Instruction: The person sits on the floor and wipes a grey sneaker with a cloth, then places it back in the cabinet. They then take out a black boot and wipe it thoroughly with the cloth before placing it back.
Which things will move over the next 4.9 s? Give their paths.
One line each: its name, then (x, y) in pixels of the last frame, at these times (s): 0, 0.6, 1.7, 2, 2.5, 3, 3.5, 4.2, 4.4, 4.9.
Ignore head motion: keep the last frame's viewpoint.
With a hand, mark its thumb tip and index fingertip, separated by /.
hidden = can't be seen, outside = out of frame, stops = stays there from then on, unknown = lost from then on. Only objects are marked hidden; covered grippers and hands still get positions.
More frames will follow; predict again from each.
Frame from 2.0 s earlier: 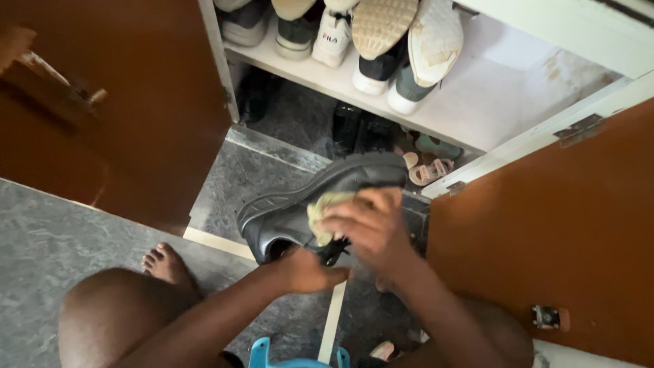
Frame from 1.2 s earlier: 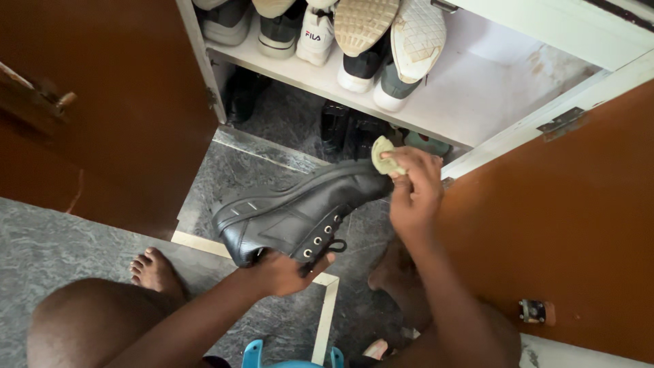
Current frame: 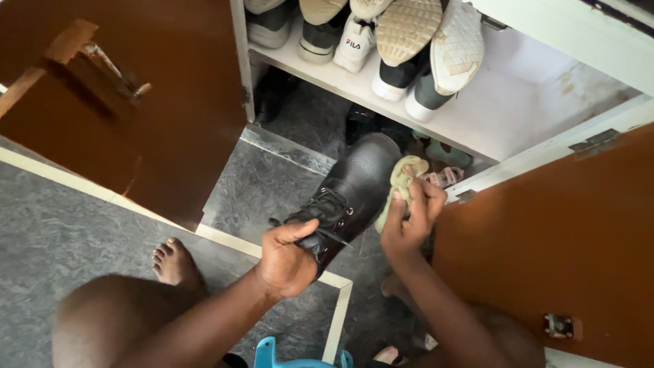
black leather lace-up shoe: (343, 199) (337, 198) (336, 194) (336, 203) (333, 197) (334, 193) (344, 190) (327, 234) (331, 217) (324, 222)
pale green cloth: (403, 184) (375, 194) (319, 235) (359, 195) (354, 202) (371, 208) (358, 227) (372, 200) (314, 247) (372, 185)
left hand: (309, 218)/(337, 202) (293, 200)/(329, 194) (280, 186)/(323, 190) (284, 185)/(335, 192) (280, 191)/(327, 189) (280, 194)/(323, 183) (288, 194)/(330, 182) (357, 286)/(348, 278) (359, 289)/(358, 278) (352, 263)/(353, 256)
right hand: (395, 198)/(405, 177) (370, 209)/(375, 186) (330, 246)/(310, 244) (370, 215)/(355, 197) (357, 216)/(351, 206) (365, 220)/(374, 209) (359, 230)/(375, 212) (388, 206)/(380, 203) (323, 255)/(316, 260) (392, 203)/(376, 197)

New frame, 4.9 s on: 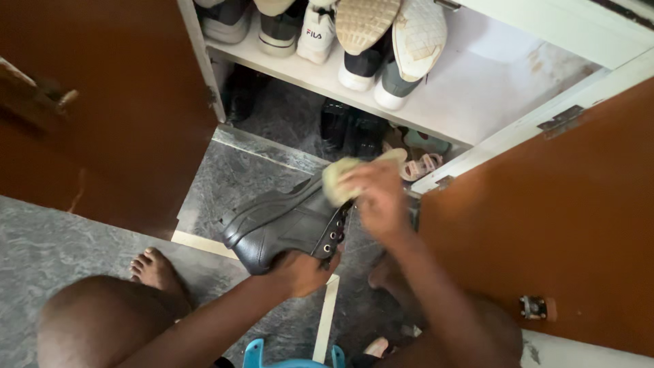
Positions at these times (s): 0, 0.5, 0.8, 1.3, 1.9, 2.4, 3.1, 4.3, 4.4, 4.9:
black leather lace-up shoe: (304, 220) (299, 217) (302, 210) (292, 157) (288, 154) (314, 132) (295, 178) (322, 222) (314, 215) (344, 217)
pale green cloth: (343, 180) (372, 163) (398, 173) (298, 257) (326, 268) (339, 249) (368, 244) (345, 219) (331, 227) (368, 190)
left hand: (334, 259)/(336, 252) (332, 258)/(324, 251) (325, 255)/(320, 247) (239, 180)/(278, 161) (231, 163)/(265, 141) (262, 159)/(291, 147) (308, 194)/(303, 177) (303, 177)/(340, 197) (305, 177)/(347, 199) (335, 226)/(342, 205)
right hand: (365, 196)/(348, 191) (383, 177)/(375, 166) (397, 184)/(410, 165) (299, 255)/(312, 230) (321, 228)/(311, 240) (336, 211)/(333, 231) (365, 225)/(359, 212) (357, 225)/(348, 220) (334, 245)/(330, 239) (376, 184)/(370, 186)

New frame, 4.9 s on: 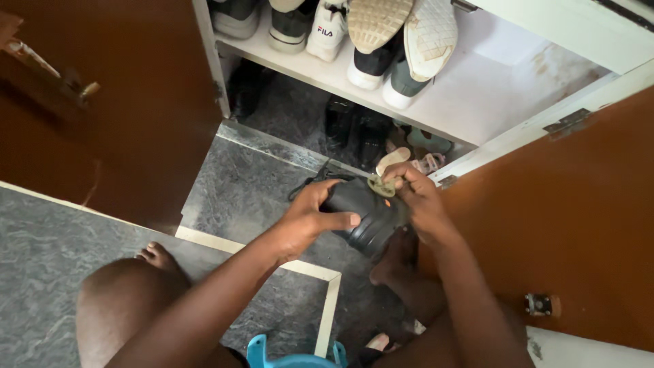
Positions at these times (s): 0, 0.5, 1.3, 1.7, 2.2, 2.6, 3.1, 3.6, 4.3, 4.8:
black leather lace-up shoe: (363, 212) (362, 214) (344, 216) (343, 247) (340, 235) (348, 223) (326, 186) (332, 190) (334, 152) (402, 193)
pale green cloth: (383, 187) (388, 191) (367, 192) (342, 223) (359, 200) (364, 194) (354, 200) (371, 198) (335, 232) (300, 296)
left hand: (355, 219)/(360, 199) (357, 230)/(361, 199) (321, 214)/(342, 193) (308, 177)/(359, 221) (326, 205)/(343, 214) (308, 172)/(356, 201) (269, 170)/(325, 174) (336, 194)/(347, 180) (324, 159)/(329, 137) (370, 272)/(397, 243)
right hand: (391, 181)/(385, 183) (399, 190)/(394, 190) (376, 185)/(369, 189) (344, 240)/(337, 235) (357, 202)/(354, 198) (368, 196)/(364, 189) (332, 236)/(317, 235) (362, 205)/(370, 197) (333, 219)/(333, 206) (304, 292)/(291, 282)

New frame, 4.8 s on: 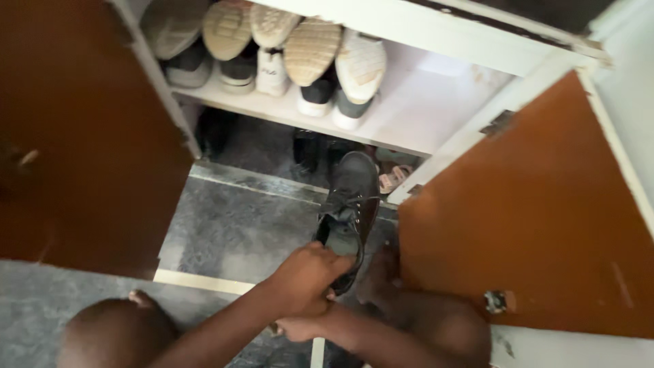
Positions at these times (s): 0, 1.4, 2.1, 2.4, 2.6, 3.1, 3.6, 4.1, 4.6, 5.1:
black leather lace-up shoe: (347, 215) (401, 81) (377, 110) stops
black leather lace-up shoe: (215, 131) (215, 131) (215, 131) (215, 131) (215, 131) (211, 146) (222, 152) (233, 185) (246, 234) (267, 239)
pale green cloth: (276, 329) (313, 297) (321, 280) (321, 277) (322, 272) (340, 292) (333, 278) (314, 259) (321, 277) (335, 264)
left hand: (327, 296)/(348, 264) (400, 119)/(407, 110) (305, 187)/(314, 185) (250, 193)/(253, 185) (231, 185)/(225, 170) (216, 167)/(199, 142) (239, 182)/(223, 166) (240, 237)/(231, 212) (251, 287)/(238, 269) (255, 295)/(246, 275)
right hand: (280, 324)/(267, 316) (257, 311)/(256, 295) (285, 315)/(276, 310) (283, 306)/(273, 302) (290, 304)/(276, 298) (295, 333)/(296, 320) (298, 308)/(290, 302) (306, 245)/(312, 243) (321, 229)/(308, 229) (360, 196)/(325, 202)

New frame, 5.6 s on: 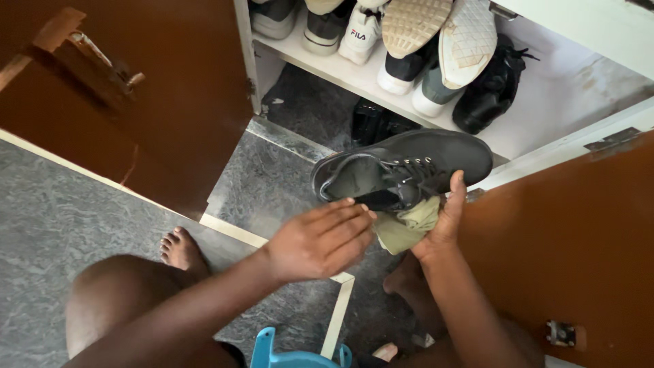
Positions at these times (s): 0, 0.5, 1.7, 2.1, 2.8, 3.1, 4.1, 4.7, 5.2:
black leather lace-up shoe: (404, 172) (383, 180) (372, 182) (366, 184) (348, 207) (345, 203) (332, 233) (331, 232) (327, 225)
pale green cloth: (406, 225) (391, 229) (387, 231) (382, 235) (378, 246) (384, 238) (362, 186) (382, 183) (373, 191)
left hand: (368, 234)/(372, 219) (347, 220)/(348, 212) (335, 230)/(334, 219) (338, 225)/(330, 217) (334, 232)/(345, 221) (347, 231)/(357, 217) (352, 231)/(359, 226) (330, 242)/(333, 236) (331, 232)/(334, 229)
right hand: (462, 172)/(412, 163) (433, 177)/(397, 171) (416, 180)/(394, 182) (414, 183)/(389, 181) (394, 194)/(382, 194) (398, 188)/(394, 205) (358, 210)/(359, 199) (380, 200)/(385, 186) (376, 208)/(378, 200)

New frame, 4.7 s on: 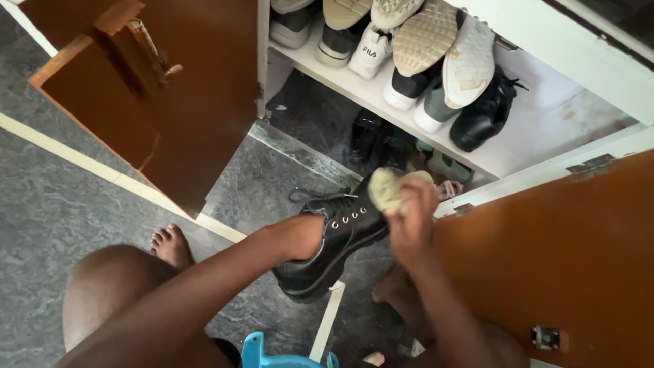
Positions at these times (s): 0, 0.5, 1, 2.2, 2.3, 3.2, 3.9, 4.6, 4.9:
black leather lace-up shoe: (342, 232) (340, 224) (347, 215) (347, 215) (343, 233) (337, 232) (342, 220) (344, 241) (331, 246)
pale green cloth: (388, 190) (378, 198) (331, 246) (362, 220) (371, 201) (371, 218) (362, 245) (389, 201) (345, 216)
left hand: (331, 245)/(333, 240) (332, 235)/(335, 233) (339, 235)/(349, 228) (350, 225)/(357, 224) (350, 225)/(358, 220) (346, 223)/(351, 216) (346, 225)/(359, 209) (328, 265)/(339, 257) (319, 262)/(325, 257)
right hand: (385, 206)/(390, 194) (379, 214)/(382, 207) (325, 268)/(324, 261) (341, 238)/(349, 235) (370, 216)/(365, 205) (373, 234)/(371, 222) (378, 264)/(356, 254) (401, 206)/(394, 193) (358, 225)/(346, 212)

